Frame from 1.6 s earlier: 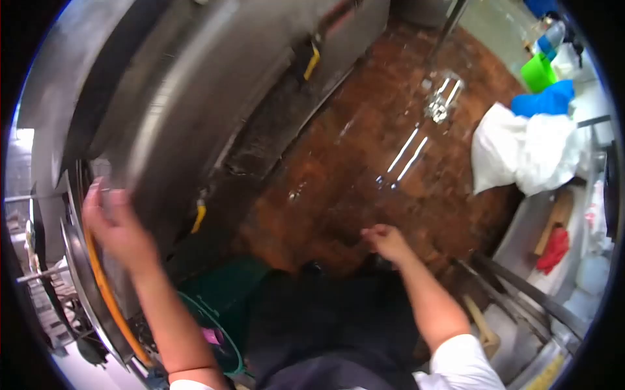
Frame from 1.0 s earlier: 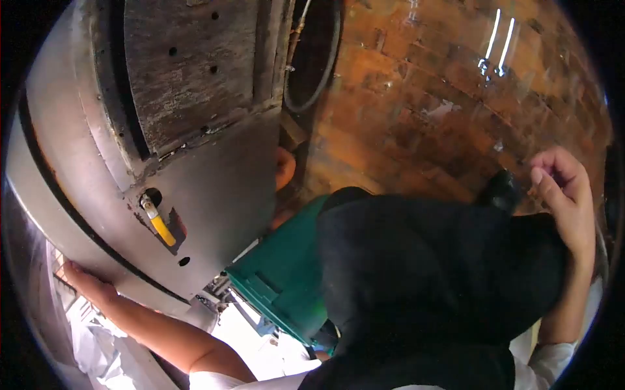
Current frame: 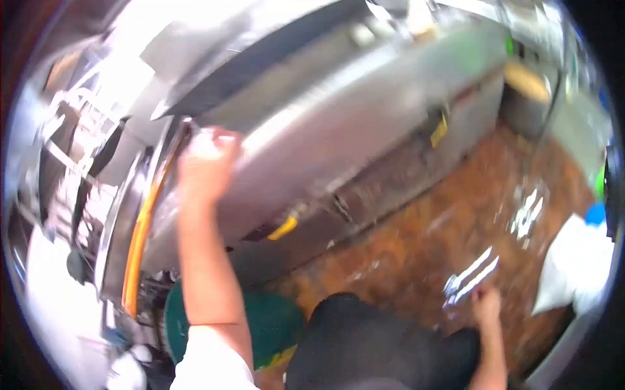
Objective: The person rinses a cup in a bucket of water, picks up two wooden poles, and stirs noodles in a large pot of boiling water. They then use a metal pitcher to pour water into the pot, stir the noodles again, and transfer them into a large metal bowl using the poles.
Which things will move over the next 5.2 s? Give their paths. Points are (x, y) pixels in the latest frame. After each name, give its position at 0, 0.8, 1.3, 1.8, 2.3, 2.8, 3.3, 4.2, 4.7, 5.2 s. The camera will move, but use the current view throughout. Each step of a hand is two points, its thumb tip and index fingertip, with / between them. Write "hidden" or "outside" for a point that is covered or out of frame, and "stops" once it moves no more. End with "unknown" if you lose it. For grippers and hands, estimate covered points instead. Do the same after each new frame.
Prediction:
right hand: (472, 288)/(474, 289) (492, 269)/(492, 270) (418, 308)/(422, 320) unknown

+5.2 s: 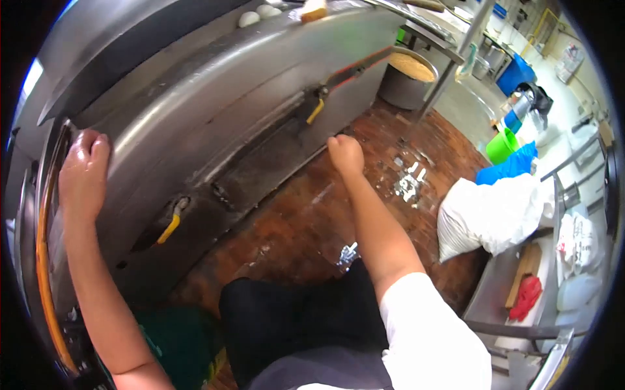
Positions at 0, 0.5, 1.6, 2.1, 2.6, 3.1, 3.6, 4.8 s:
left hand: (96, 138)/(92, 143) (103, 138)/(94, 142) (104, 134)/(95, 140) (113, 148)/(105, 143) (108, 163)/(100, 146) (104, 162)/(104, 147) (97, 179)/(98, 149) (86, 146)/(96, 162)
right hand: (334, 138)/(336, 143) (362, 216)/(366, 232) (351, 206)/(359, 219) (347, 227)/(357, 240) (380, 194)/(403, 211) (375, 171)/(388, 189) (308, 164)/(326, 180) (304, 244)/(312, 257)

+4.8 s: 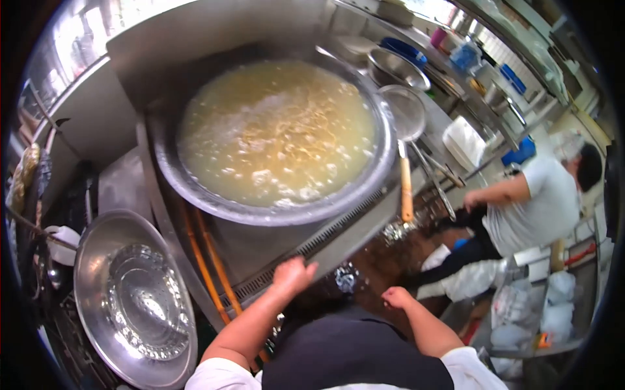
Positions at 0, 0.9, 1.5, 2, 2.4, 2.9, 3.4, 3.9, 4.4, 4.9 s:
left hand: (316, 264)/(303, 263) (329, 249)/(312, 247) (302, 247)/(282, 233) (308, 245)/(290, 233) (309, 245)/(292, 234) (314, 244)/(295, 231) (317, 239)/(300, 228) (306, 239)/(284, 230) (318, 243)/(292, 235) (306, 238)/(287, 229)
right hand: (381, 294)/(381, 298) (403, 287)/(402, 294) (380, 232)/(377, 231) (378, 231)/(376, 230) (377, 231)/(375, 231) (375, 252)/(374, 252) (373, 287)/(375, 290) (380, 242)/(379, 241) (375, 227)/(373, 225) (378, 246)/(376, 249)

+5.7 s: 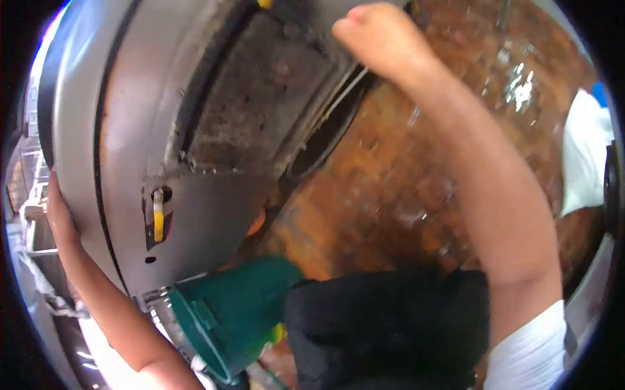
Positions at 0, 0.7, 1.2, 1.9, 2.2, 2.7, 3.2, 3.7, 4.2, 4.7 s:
long wooden pole: (75, 311) (75, 311) (75, 311) (75, 311) (75, 311) (75, 311) (75, 311) (75, 311) (75, 311) (85, 249)
long wooden pole: hidden (71, 313) (71, 313) (71, 313) (71, 313) (71, 313) (71, 313) (71, 313) (71, 313) (90, 231)
right hand: (343, 23)/(352, 34) (316, 4)/(323, 10) (355, 36)/(367, 46) (418, 165)/(426, 172) (423, 166)/(430, 173) (423, 163)/(433, 172) (398, 195)/(416, 206) outside (63, 304)/(71, 290) (90, 282)/(93, 261)

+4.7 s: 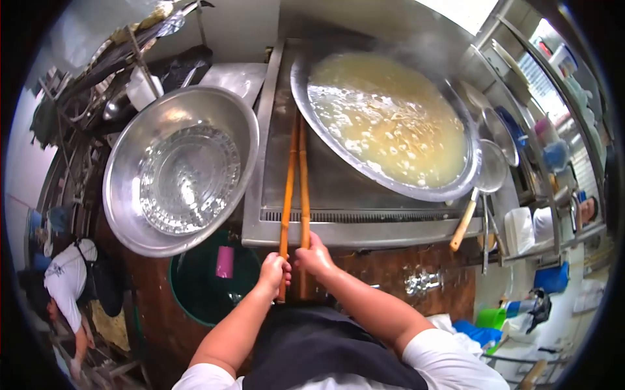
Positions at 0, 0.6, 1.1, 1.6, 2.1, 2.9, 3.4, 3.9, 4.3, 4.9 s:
long wooden pole: (287, 205) (266, 167) (273, 109) (312, 107) (348, 152) (402, 35) (355, 106) (351, 146) (303, 149) (270, 80)
long wooden pole: (305, 205) (360, 194) (500, 204) (453, 177) (427, 185) (502, 176) (515, 209) (444, 147) (488, 170) (421, 138)
bunch of yellow noodles: (393, 125) (393, 125) (393, 125) (398, 133) (367, 132) (389, 127) (394, 130) (390, 132) (387, 129) (375, 135)
left hand: (285, 255)/(287, 256) (258, 289)/(259, 281) (223, 142)/(221, 148) (309, 125)/(298, 126) (336, 163)/(331, 169) (260, 64)/(252, 65) (371, 107)/(367, 107) (378, 145)/(375, 144) (304, 155)/(298, 156) (215, 123)/(213, 128)
right hand: (298, 246)/(301, 231) (400, 277)/(402, 268) (516, 211)/(519, 216) (439, 160)/(442, 167) (433, 174)/(429, 186) (528, 180)/(530, 173) (540, 213)/(541, 209) (444, 138)/(444, 147) (524, 188)/(520, 175) (418, 131)/(416, 130)

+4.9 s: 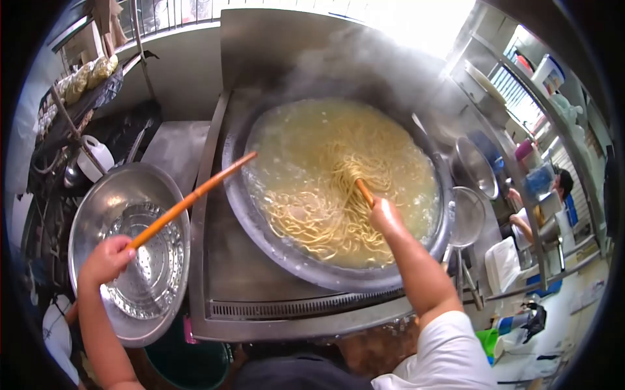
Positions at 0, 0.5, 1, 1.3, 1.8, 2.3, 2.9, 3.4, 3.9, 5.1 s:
long wooden pole: (156, 226) (279, 167) (313, 226) (256, 254) (176, 241) (139, 235) (204, 243) (259, 261) (172, 291) (125, 247)
long wooden pole: (379, 209) (478, 220) (420, 200) (433, 225) (472, 273) (490, 281) (362, 243) (363, 263) (278, 271) (478, 291)
bunch of yellow noodles: (330, 200) (353, 201) (356, 202) (347, 205) (358, 222) (360, 219) (358, 205) (317, 205) (154, 253) (202, 257)
left hand: (132, 252)/(133, 252) (299, 162)/(292, 163) (345, 219)/(340, 219) (252, 264)/(248, 255) (163, 255)/(160, 254) (131, 248)/(130, 243) (226, 240)/(218, 238) (260, 268)/(263, 269) (169, 297)/(180, 296) (113, 265)/(113, 255)
right hand: (373, 206)/(372, 202) (524, 251)/(521, 241) (421, 200)/(420, 200) (440, 240)/(441, 244) (512, 311)/(515, 296) (555, 301)/(557, 281) (355, 238)/(363, 250) (371, 273)/(374, 280) (290, 289)/(321, 289) (512, 314)/(513, 301)

